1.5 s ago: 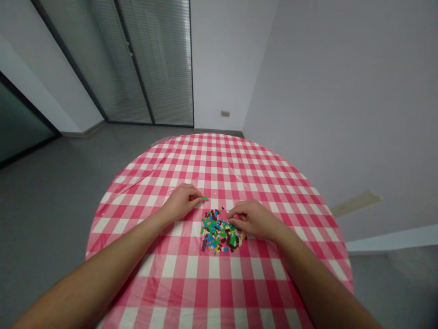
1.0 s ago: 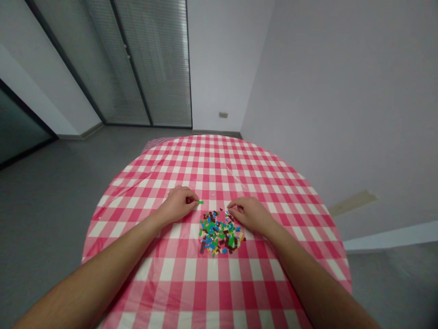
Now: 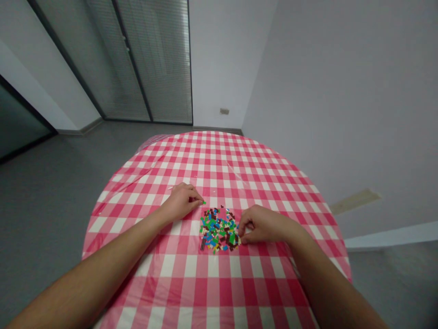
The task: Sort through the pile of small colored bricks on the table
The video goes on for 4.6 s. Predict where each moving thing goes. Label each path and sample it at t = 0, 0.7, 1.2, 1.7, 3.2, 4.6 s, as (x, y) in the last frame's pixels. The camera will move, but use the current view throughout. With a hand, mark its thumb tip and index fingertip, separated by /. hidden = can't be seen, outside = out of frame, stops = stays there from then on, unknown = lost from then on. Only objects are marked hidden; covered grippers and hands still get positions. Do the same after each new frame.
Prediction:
small tan brick: hidden (236, 238) (239, 203) (236, 204) (233, 179) (231, 179)
right hand: (246, 240)/(239, 240) (242, 236)/(239, 238) (243, 203)/(239, 204) (238, 205)/(236, 206) (234, 178)/(233, 179) (241, 193)/(238, 195)

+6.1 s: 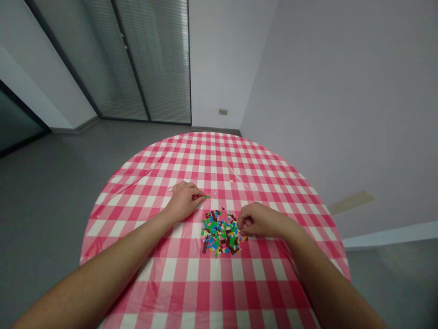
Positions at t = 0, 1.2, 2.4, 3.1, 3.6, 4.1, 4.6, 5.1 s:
small tan brick: (240, 231) (239, 189) (232, 179) hidden hidden hidden hidden hidden
left hand: (204, 198)/(205, 198) (204, 197)/(205, 198) (204, 198)/(205, 198) (204, 198)/(206, 198) (208, 235)/(206, 234) (208, 239)/(207, 237) stops
right hand: (246, 233)/(241, 233) (241, 190)/(239, 189) (233, 182)/(231, 177) (230, 224)/(227, 226) (230, 233)/(231, 238) (225, 217)/(220, 213) (226, 215)/(220, 209) (229, 215)/(221, 208)

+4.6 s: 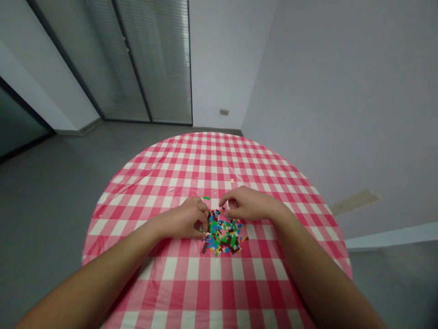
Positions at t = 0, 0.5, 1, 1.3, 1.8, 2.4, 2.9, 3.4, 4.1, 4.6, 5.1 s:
small tan brick: hidden (207, 233) (210, 226) (208, 197) (207, 196) (243, 176) (234, 182) stops
left hand: (209, 238)/(204, 235) (207, 238)/(205, 235) (212, 225)/(212, 226) (206, 195)/(207, 202) (206, 194)/(207, 200) (200, 189)/(203, 194) (202, 191)/(203, 197) (201, 191)/(203, 197) (201, 190)/(201, 197) (201, 191)/(201, 198) (211, 214)/(212, 213)
right hand: (226, 214)/(220, 208) (229, 214)/(222, 207) (228, 208)/(223, 206) (213, 200)/(212, 202) (207, 198)/(209, 202) (242, 176)/(241, 180) (237, 181)/(238, 186) (236, 182)/(235, 185) (233, 181)/(231, 182) (235, 180)/(232, 179) (237, 210)/(231, 212)

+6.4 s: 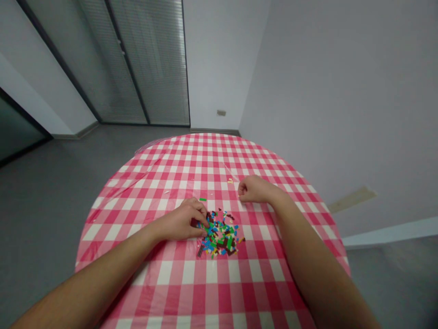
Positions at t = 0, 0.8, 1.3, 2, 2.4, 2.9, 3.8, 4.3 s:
small tan brick: (240, 195) (233, 180) (230, 180) (232, 180) hidden hidden hidden hidden
small tan brick: hidden hidden hidden hidden hidden (227, 222) (238, 182) (235, 182)
left hand: (208, 236)/(209, 231) (209, 233)/(210, 230) (209, 233)/(210, 229) (208, 223)/(210, 222) (207, 221)/(209, 222) (207, 221)/(209, 222) (207, 220)/(209, 221) (206, 215)/(207, 221)
right hand: (245, 200)/(243, 201) (235, 181)/(234, 181) (229, 181)/(229, 181) (236, 211)/(231, 213) (237, 220)/(230, 222) (238, 223)/(228, 226) (242, 185)/(238, 186) (238, 182)/(236, 184)

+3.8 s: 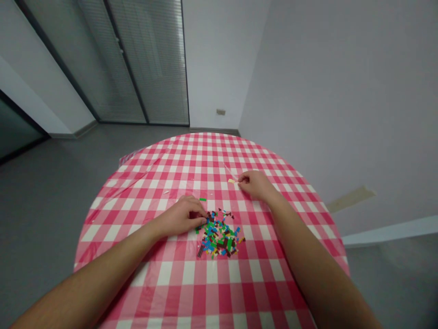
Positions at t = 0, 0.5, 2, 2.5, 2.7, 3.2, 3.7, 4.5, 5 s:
small tan brick: hidden hidden hidden hidden hidden hidden (215, 226) (239, 190) (239, 182)
left hand: (207, 220)/(209, 221) (206, 215)/(207, 220) (204, 212)/(206, 218) (203, 213)/(205, 218) (204, 215)/(206, 218) (206, 229)/(210, 225) (206, 231)/(208, 231) (207, 229)/(209, 227) (206, 225)/(208, 225)
right hand: (242, 184)/(238, 185) (238, 182)/(236, 184) (240, 185)/(238, 184) (237, 191)/(236, 191) (241, 216)/(236, 216) (227, 230)/(223, 228) (220, 229)/(218, 230) (242, 193)/(241, 194) (242, 183)/(241, 187)

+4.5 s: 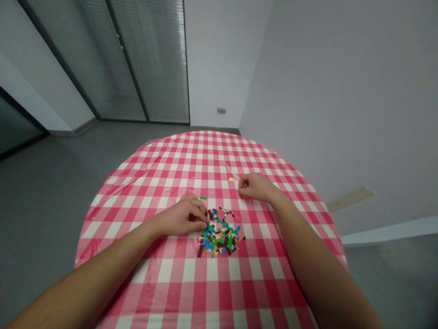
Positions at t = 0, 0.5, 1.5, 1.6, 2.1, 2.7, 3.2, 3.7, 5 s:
small dark brown brick: (220, 207) (220, 207) (220, 207) (220, 207) (218, 209) (235, 190) stops
left hand: (207, 228)/(210, 226) (207, 223)/(208, 224) (203, 211)/(206, 215) (203, 209)/(206, 213) (200, 206)/(205, 210) stops
right hand: (243, 192)/(242, 193) (242, 182)/(242, 186) (230, 194)/(228, 196) (225, 202)/(223, 204) (221, 210)/(217, 213) (241, 191)/(240, 194) (240, 191)/(233, 191) (236, 207)/(235, 206) (239, 191)/(240, 194)

